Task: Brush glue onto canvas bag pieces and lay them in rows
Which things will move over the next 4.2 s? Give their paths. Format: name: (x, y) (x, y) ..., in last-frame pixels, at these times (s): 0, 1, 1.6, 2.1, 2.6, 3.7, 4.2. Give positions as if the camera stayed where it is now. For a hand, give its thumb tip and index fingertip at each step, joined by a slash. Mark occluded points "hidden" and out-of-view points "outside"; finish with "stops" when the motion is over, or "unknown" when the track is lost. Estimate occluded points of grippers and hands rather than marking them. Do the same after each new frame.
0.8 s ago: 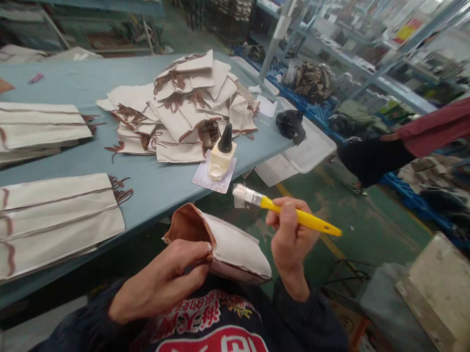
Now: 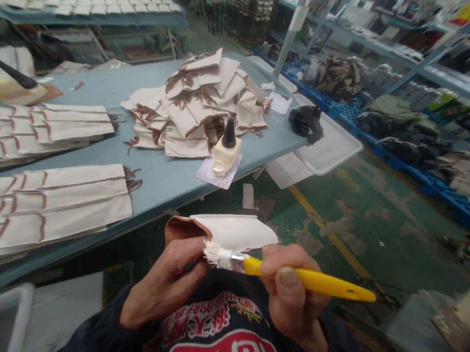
left hand: (208, 258)/(207, 278) (227, 246)/(232, 247) (234, 242)/(240, 238) (228, 240)/(235, 236) (222, 230)/(236, 231) (228, 259)/(230, 271) (228, 250)/(233, 262)
right hand: (282, 265)/(263, 270) (291, 245)/(274, 247) (295, 255)/(280, 253) (279, 235)/(267, 232) (280, 204)/(270, 200) (305, 257)/(281, 263) (289, 231)/(272, 244)

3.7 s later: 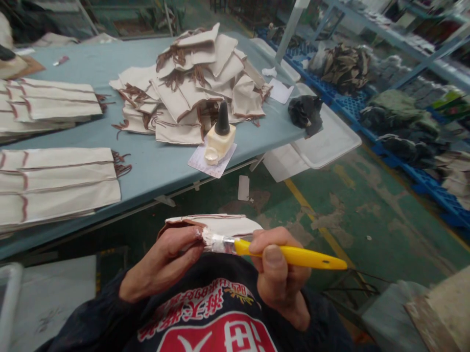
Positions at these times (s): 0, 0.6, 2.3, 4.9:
left hand: (206, 244)/(207, 255) (205, 235)/(210, 246) (222, 230)/(225, 229) (211, 237)/(213, 252)
right hand: (277, 242)/(255, 247) (264, 215)/(248, 229) unknown

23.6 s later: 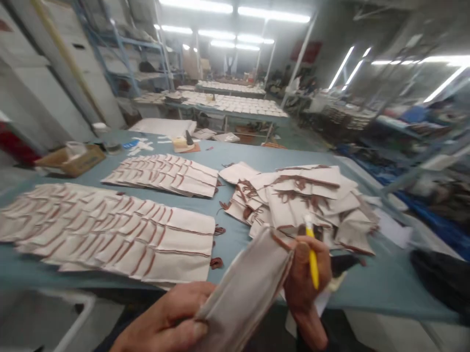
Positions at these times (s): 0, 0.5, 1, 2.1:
right hand: (304, 248)/(297, 248) (298, 248)/(293, 244) (300, 261)/(296, 256) (420, 268)/(366, 255)

